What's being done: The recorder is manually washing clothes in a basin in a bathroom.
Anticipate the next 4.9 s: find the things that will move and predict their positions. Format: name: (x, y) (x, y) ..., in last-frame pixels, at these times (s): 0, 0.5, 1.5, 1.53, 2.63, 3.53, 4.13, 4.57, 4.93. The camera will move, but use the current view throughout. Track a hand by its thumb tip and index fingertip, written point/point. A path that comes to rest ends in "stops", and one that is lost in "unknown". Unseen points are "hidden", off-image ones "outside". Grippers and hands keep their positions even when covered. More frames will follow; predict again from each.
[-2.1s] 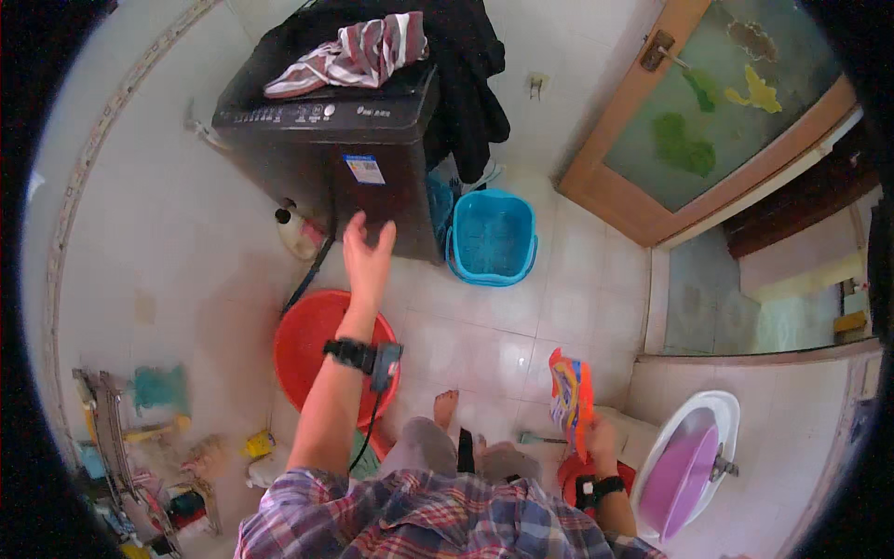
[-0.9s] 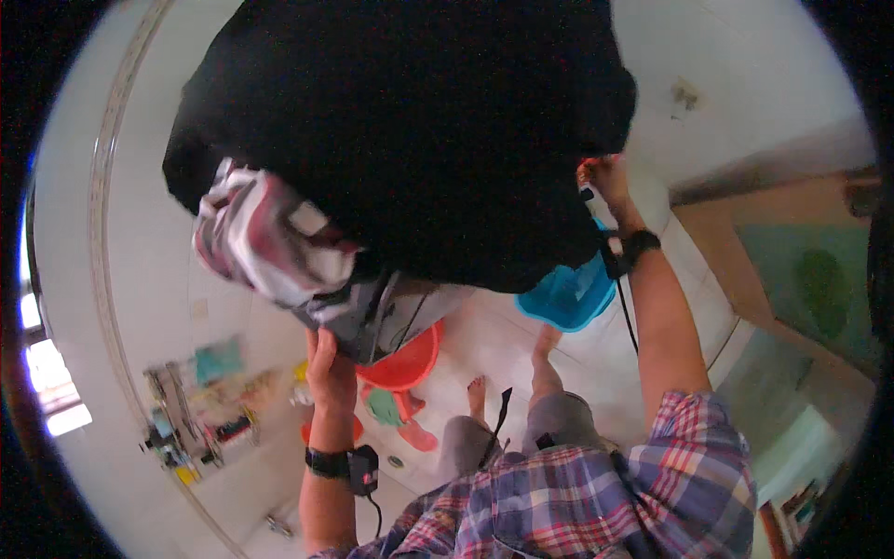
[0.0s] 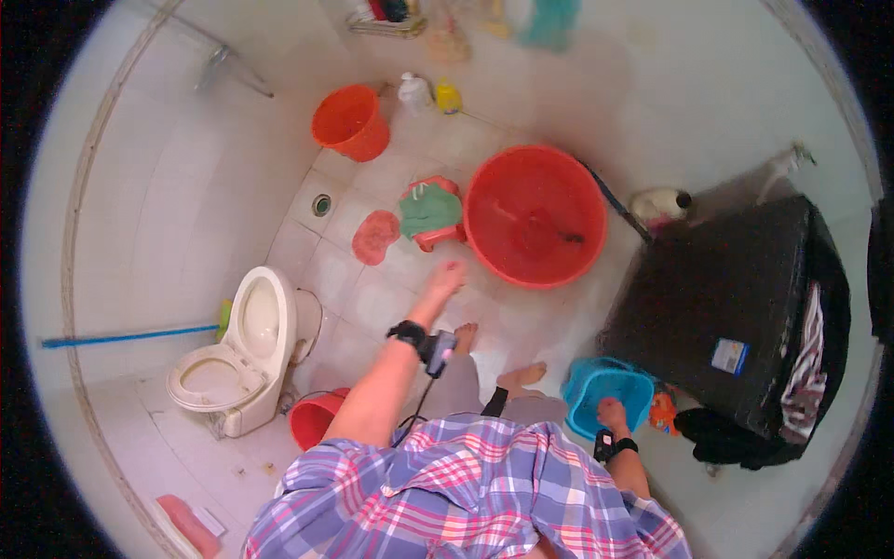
green garment: (429, 210) (429, 210) (429, 223) (425, 223) (782, 219) hidden hidden hidden hidden
blue toilet brush: (401, 401) (401, 401) (401, 401) (401, 401) (401, 401) (401, 401) (401, 401) (401, 401) (361, 320)
left hand: (469, 269)/(467, 266) (364, 389)/(367, 392) (449, 433)/(456, 437) (445, 433)/(452, 435) (332, 332)/(337, 339) (301, 382)/(308, 381) unknown
right hand: (601, 403)/(601, 405) (515, 263)/(518, 263) (453, 220)/(457, 219) (449, 222)/(451, 221) (850, 312)/(851, 310) (376, 190)/(377, 188) (327, 222)/(330, 219) (320, 306)/(321, 307) (346, 331)/(342, 333)

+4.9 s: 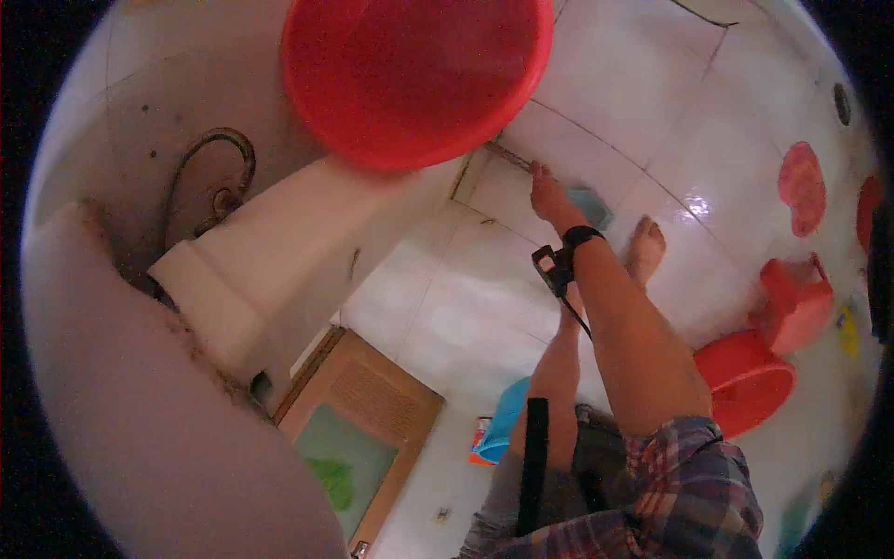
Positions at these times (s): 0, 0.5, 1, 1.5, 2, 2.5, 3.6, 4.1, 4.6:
blue toilet brush: (562, 189) (621, 213) (783, 323) hidden hidden outside hidden hidden hidden
purple plastic basin: (192, 522) (192, 522) (192, 522) (192, 522) (192, 522) (192, 522) (212, 542) (219, 543) (246, 459)
beige garment: (190, 474) (190, 474) (190, 474) (190, 474) (190, 474) (190, 474) (190, 474) (190, 474) (235, 442)
metal faucet handle: (102, 420) (102, 420) (102, 420) (102, 420) (102, 420) (102, 420) (102, 420) (101, 433) (98, 449)
right hand: (542, 193)/(540, 171) (643, 229)/(641, 216) (755, 316)/(767, 294) outside unknown

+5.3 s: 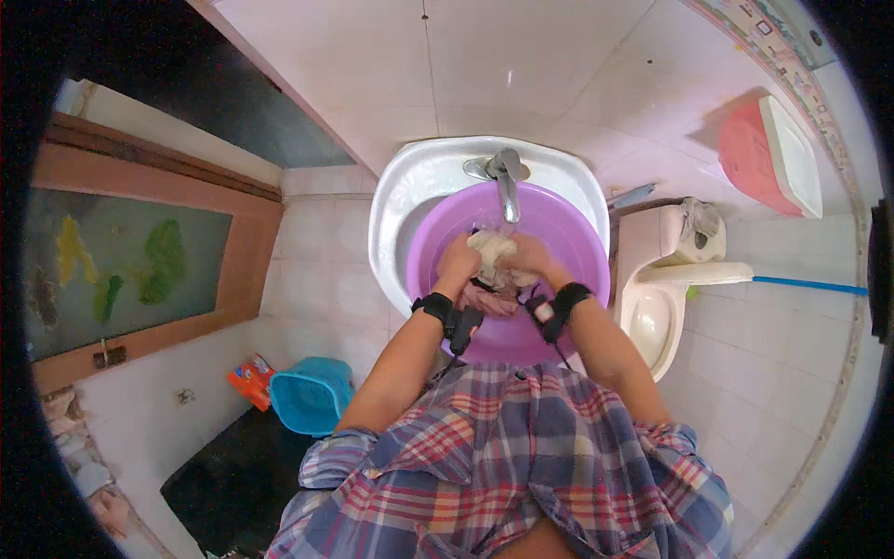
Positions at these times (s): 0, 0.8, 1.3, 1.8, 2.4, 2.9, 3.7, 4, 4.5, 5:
purple plastic basin: (507, 274) (507, 275) (477, 274) stops
beige garment: (490, 250) (500, 242) (488, 239) (527, 274) (485, 243) (449, 245) (482, 245) (469, 242) (457, 252) (481, 244)
pink garment: (493, 295) (493, 295) (472, 278) (468, 288) (501, 281) (501, 281) (482, 292) (473, 287) (475, 282) (476, 277)
left hand: (477, 251)/(467, 236) (482, 233)/(469, 232) (469, 245)/(454, 216) (464, 280)/(463, 260) (475, 244)/(470, 233) (446, 222)/(463, 228) (470, 252)/(470, 234) (441, 206)/(463, 215) (448, 228)/(465, 228) (476, 258)/(476, 221)
right hand: (506, 253)/(512, 235) (527, 232)/(539, 213) (529, 239)/(537, 214) (522, 272)/(521, 255) (506, 265)/(496, 239) (443, 263)/(450, 233) (479, 257)/(483, 238) (469, 236)/(468, 218) (464, 242)/(472, 243) (491, 256)/(505, 229)

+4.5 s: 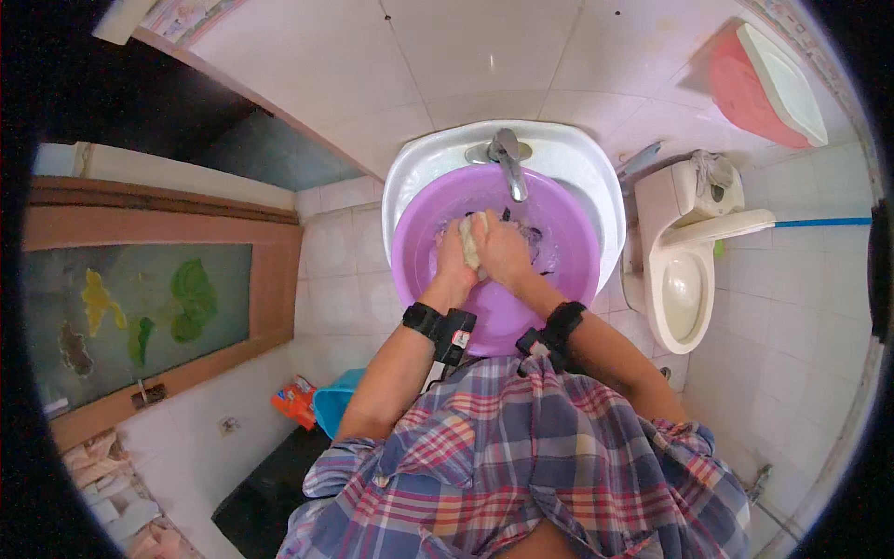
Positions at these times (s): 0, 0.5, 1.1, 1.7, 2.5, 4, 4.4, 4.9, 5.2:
beige garment: (471, 242) (494, 230) (501, 237) (500, 255) (497, 262) (466, 311) (468, 292) stops
pink garment: (490, 267) (488, 261) (478, 273) (478, 273) (478, 273) (470, 239) (471, 243) (482, 247) (499, 230)
left hand: (460, 220)/(476, 217) (493, 245)/(487, 209) (477, 248)/(470, 223) (499, 213)/(519, 215) (473, 228)/(502, 228) (493, 314)/(489, 311) (453, 211)/(468, 218) (487, 222)/(504, 227) (480, 221)/(483, 226)
right hand: (476, 230)/(485, 230) (506, 240)/(516, 212) (514, 251)/(516, 233) (495, 237)/(502, 222) (494, 235)/(507, 223) (499, 255)/(514, 228) (479, 243)/(490, 228) (498, 237)/(503, 224) (529, 231)/(542, 217)

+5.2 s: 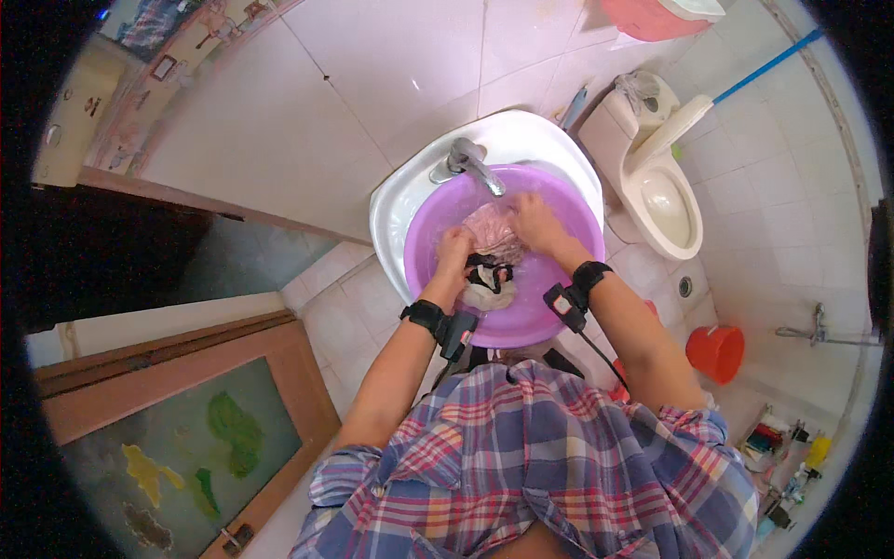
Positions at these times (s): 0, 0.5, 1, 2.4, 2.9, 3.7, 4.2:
beige garment: (487, 291) (487, 291) (487, 267) (512, 243) (497, 249) (504, 249) (512, 243)
pink garment: (492, 231) (470, 238) (474, 237) hidden hidden hidden hidden
left hand: (469, 232)/(472, 236) (449, 224)/(465, 225) (465, 224)/(483, 228) (491, 249)/(486, 225) (476, 234)/(488, 228) (481, 217)/(509, 212) (489, 251)/(504, 231)
right hand: (514, 220)/(518, 202) (476, 252)/(475, 226) (479, 234)/(484, 227) (537, 239)/(527, 224) (503, 270)/(513, 243) (523, 226)/(508, 230) (555, 200)/(531, 206)

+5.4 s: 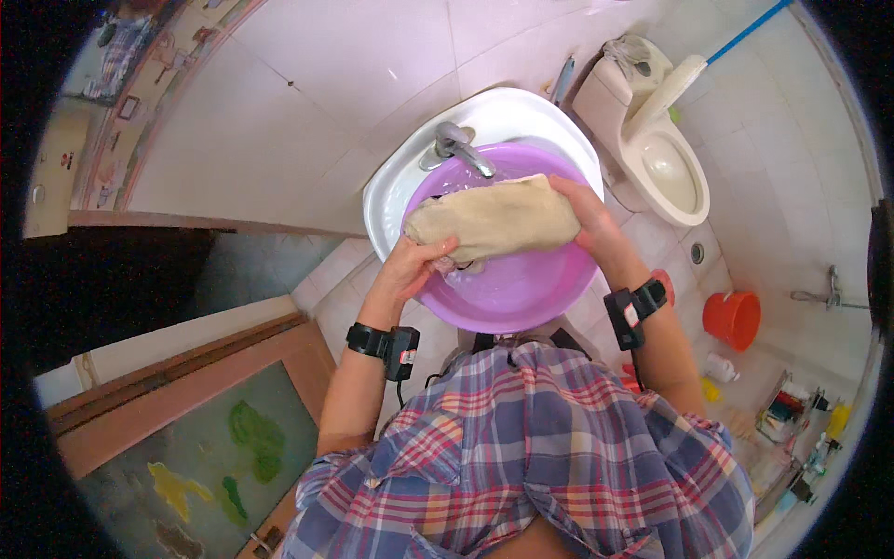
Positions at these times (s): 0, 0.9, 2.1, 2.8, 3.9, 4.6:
left hand: (456, 243)/(459, 216) (489, 268)/(493, 222) (486, 244)/(495, 215) (466, 141)/(476, 133) (478, 231)/(474, 216) (476, 221)/(473, 212)
right hand: (558, 172)/(542, 175) (519, 237)/(510, 202) (524, 225)/(523, 198) (540, 227)/(536, 208) (541, 199)/(531, 177) (496, 208)/(505, 198)

